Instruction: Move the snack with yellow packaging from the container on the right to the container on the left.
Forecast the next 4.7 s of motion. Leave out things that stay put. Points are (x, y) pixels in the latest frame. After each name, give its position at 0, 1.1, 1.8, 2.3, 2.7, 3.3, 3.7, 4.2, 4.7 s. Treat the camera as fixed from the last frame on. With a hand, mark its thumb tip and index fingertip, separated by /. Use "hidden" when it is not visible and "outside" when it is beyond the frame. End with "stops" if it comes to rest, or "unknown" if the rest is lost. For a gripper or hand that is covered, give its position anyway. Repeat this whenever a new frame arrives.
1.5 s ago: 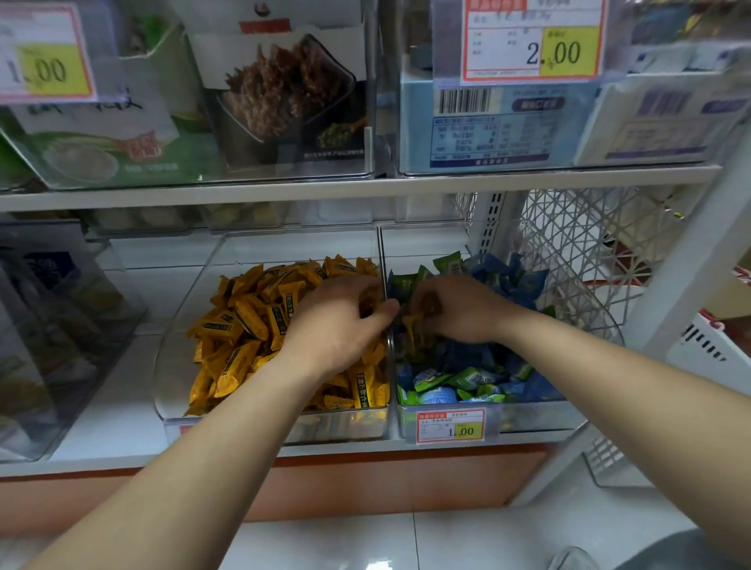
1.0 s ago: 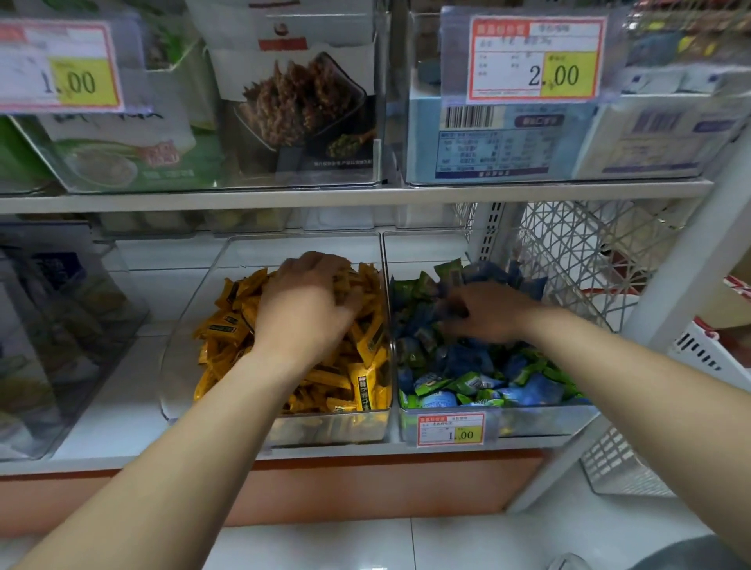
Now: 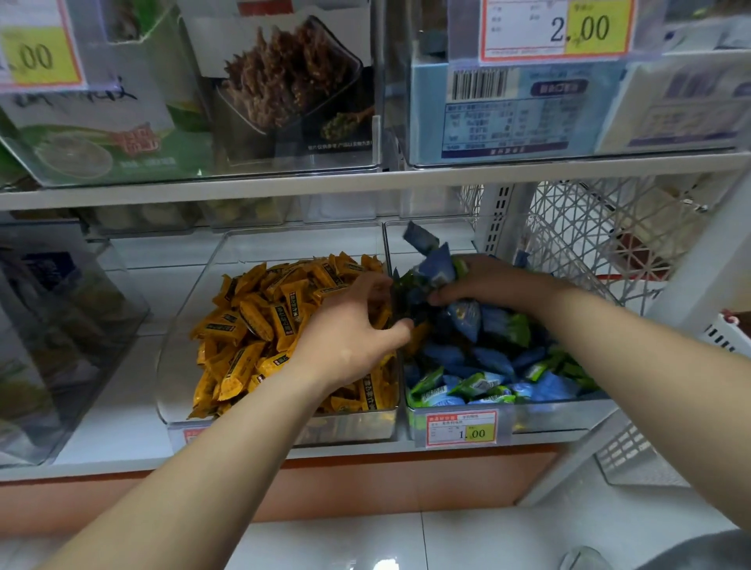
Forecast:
yellow snack packet: (418, 336) (428, 329) hidden hidden hidden (425, 273) hidden hidden hidden
left hand: (416, 322)/(397, 282) (420, 316)/(397, 274) (410, 310)/(392, 276) (406, 306)/(392, 276) (409, 305)/(391, 274) (420, 291)/(402, 254) (355, 269)/(337, 240) (476, 302)/(411, 302) (477, 272)/(445, 295)
right hand: (428, 303)/(427, 287) (428, 329)/(422, 322) (408, 342)/(411, 289) (431, 293)/(431, 253) (428, 311)/(426, 301) (437, 254)/(439, 261) (497, 285)/(503, 263) (493, 302)/(516, 283) (482, 277)/(468, 300)

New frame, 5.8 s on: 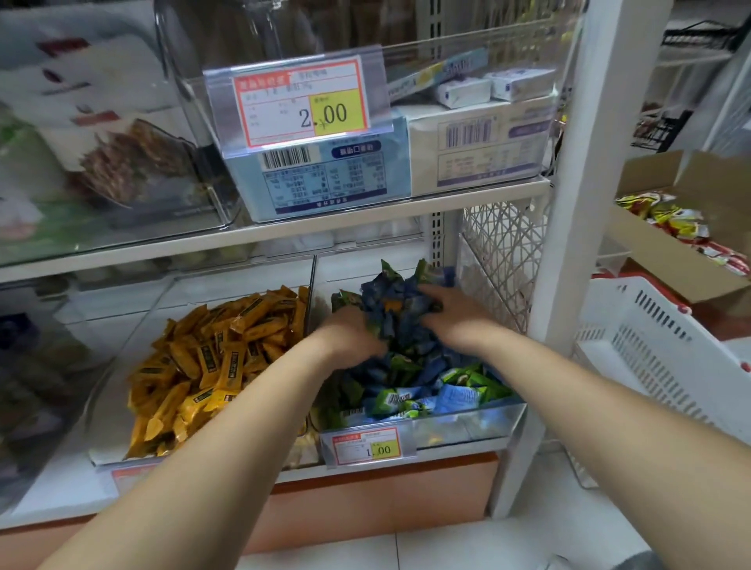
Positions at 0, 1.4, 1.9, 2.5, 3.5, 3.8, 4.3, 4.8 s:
yellow snack packet: (393, 306) (433, 316) (429, 277) (346, 274) hidden hidden hidden hidden
yellow snack packet: hidden (412, 330) (412, 302) (359, 313) hidden hidden hidden hidden
yellow snack packet: hidden hidden hidden hidden (396, 315) (341, 306) (291, 302) hidden
left hand: (387, 352)/(374, 342) (408, 337)/(410, 317) (415, 297)/(406, 281) (367, 272)/(364, 256) (301, 314)/(291, 285) (347, 317)/(342, 288) (300, 304)/(289, 280) (388, 393)/(395, 373)
right hand: (423, 310)/(411, 287) (442, 323)/(438, 329) (426, 274)/(421, 289) (369, 288)/(368, 277) (396, 298)/(393, 290) (359, 296)/(361, 290) (362, 321)/(362, 311) (410, 394)/(403, 400)

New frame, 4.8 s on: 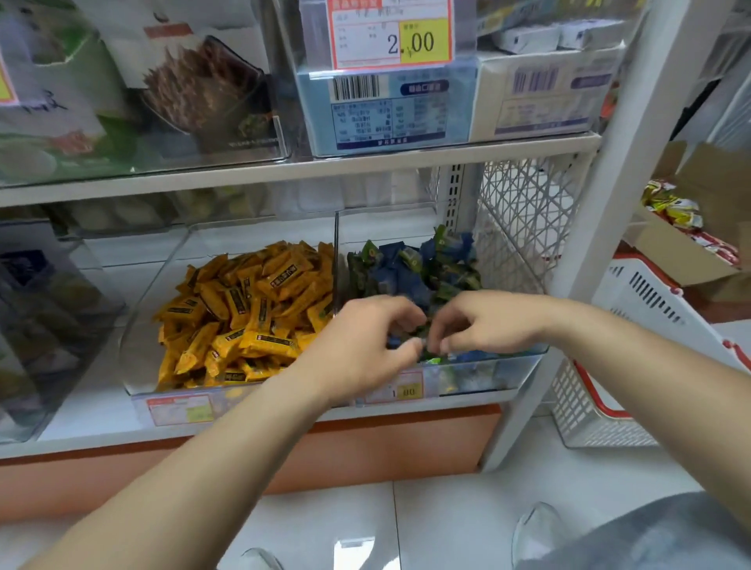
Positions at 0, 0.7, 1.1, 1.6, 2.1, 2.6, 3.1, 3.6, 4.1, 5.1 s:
yellow snack packet: hidden hidden hidden hidden hidden hidden (435, 356) (435, 352) (391, 288) hidden
yellow snack packet: hidden hidden hidden hidden hidden hidden hidden (474, 350) (423, 306) hidden
left hand: (420, 339)/(425, 321) (435, 391)/(407, 350) (456, 401)/(462, 350) (432, 404)/(393, 378) (433, 403)/(415, 369) (433, 398)/(417, 366) (444, 375)/(427, 345) (439, 350)/(425, 343) (386, 287)/(392, 285) (232, 281)/(221, 244)
right hand: (435, 343)/(427, 349) (440, 362)/(437, 367) (476, 328)/(458, 321) (454, 353)/(457, 366) (433, 367)/(438, 372) (432, 372)/(442, 387) (440, 358)/(427, 349) (472, 370)/(433, 341) (426, 293)/(423, 272) (280, 319)/(283, 268)

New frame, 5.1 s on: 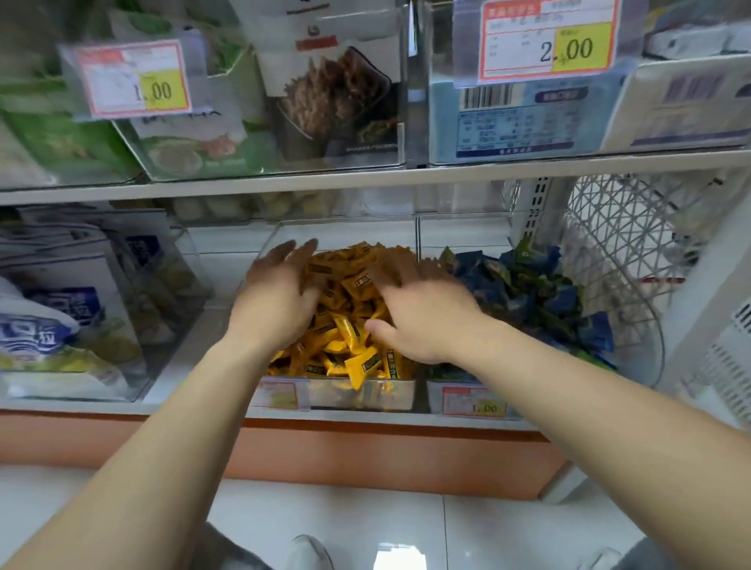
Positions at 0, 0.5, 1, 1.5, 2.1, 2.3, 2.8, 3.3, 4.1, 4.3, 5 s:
left hand: (320, 277)/(311, 241) (308, 306)/(289, 273) (328, 326)/(324, 282) (426, 305)/(422, 278) (431, 316)/(420, 287) (432, 318)/(417, 285) (433, 317)/(422, 270) (434, 314)/(425, 282) (437, 311)/(425, 274) (437, 312)/(422, 274) (438, 314)/(420, 270)
right hand: (364, 318)/(367, 268) (317, 286)/(318, 253) (340, 355)/(321, 300) (445, 281)/(443, 264) (443, 373)/(423, 325) (472, 356)/(461, 329) (506, 297)/(507, 288) (474, 374)/(466, 338) (478, 348)/(476, 347) (505, 369)/(493, 356) (488, 371)/(484, 352)

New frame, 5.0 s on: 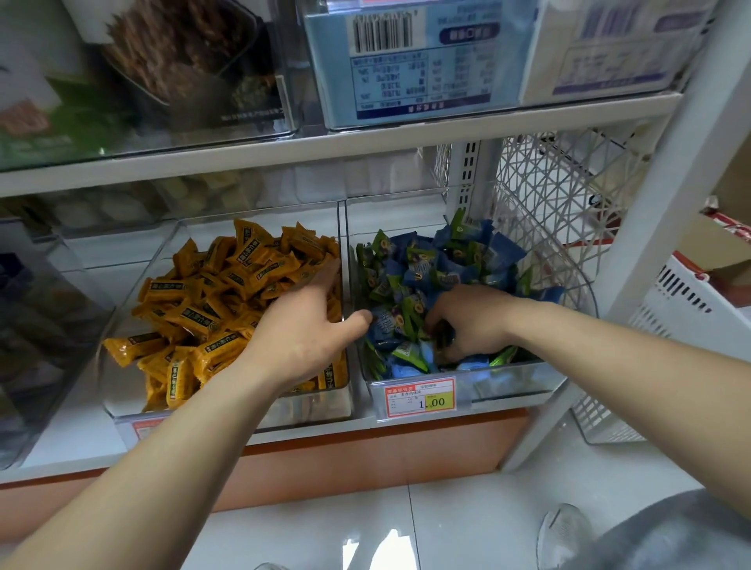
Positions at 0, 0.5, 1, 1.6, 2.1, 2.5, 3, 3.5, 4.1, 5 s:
yellow snack packet: hidden hidden hidden hidden hidden (457, 307) (464, 295) (426, 269) hidden hidden
left hand: (373, 309)/(349, 260) (379, 264)/(388, 232) (433, 293)/(438, 273) (465, 331)/(461, 317) (494, 341)/(483, 316) (444, 271)/(437, 253) (438, 267)/(439, 242) (445, 271)/(435, 257) (305, 273)/(302, 244) (459, 359)/(452, 331)
right hand: (436, 359)/(430, 339) (412, 251)/(416, 239) (466, 290)/(461, 272) (481, 300)/(485, 304) (475, 285)/(472, 281) (471, 256)/(462, 232) (451, 285)/(455, 258) (454, 282)/(455, 248) (447, 305)/(429, 298) (468, 306)/(464, 285)

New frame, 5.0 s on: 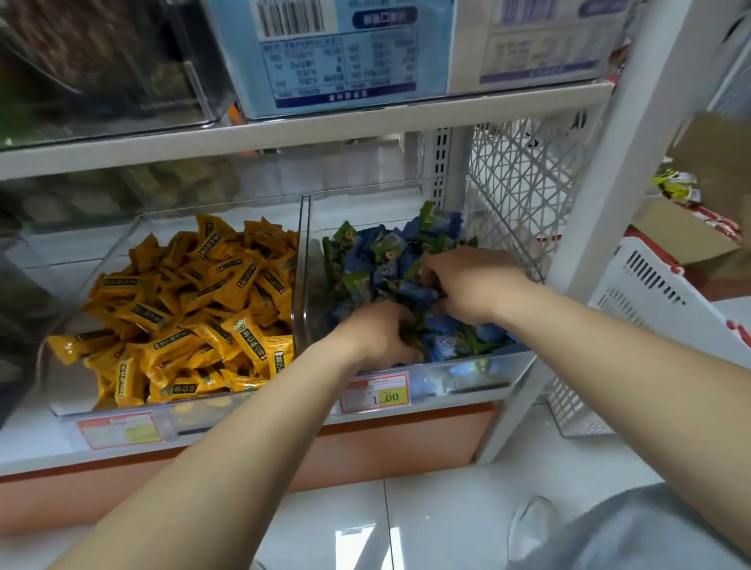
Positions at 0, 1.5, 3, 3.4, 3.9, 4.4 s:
yellow snack packet: hidden hidden (377, 368) (344, 286) hidden hidden
left hand: (420, 354)/(416, 326) (300, 282)/(281, 243) (322, 315)/(301, 258) (327, 279)/(316, 237) (299, 271)/(284, 237) (318, 295)/(302, 250)
right hand: (431, 301)/(428, 280) (351, 362)/(345, 366) (377, 371)/(360, 373) (344, 298)/(336, 280) (420, 259)/(420, 222) (337, 313)/(347, 259)

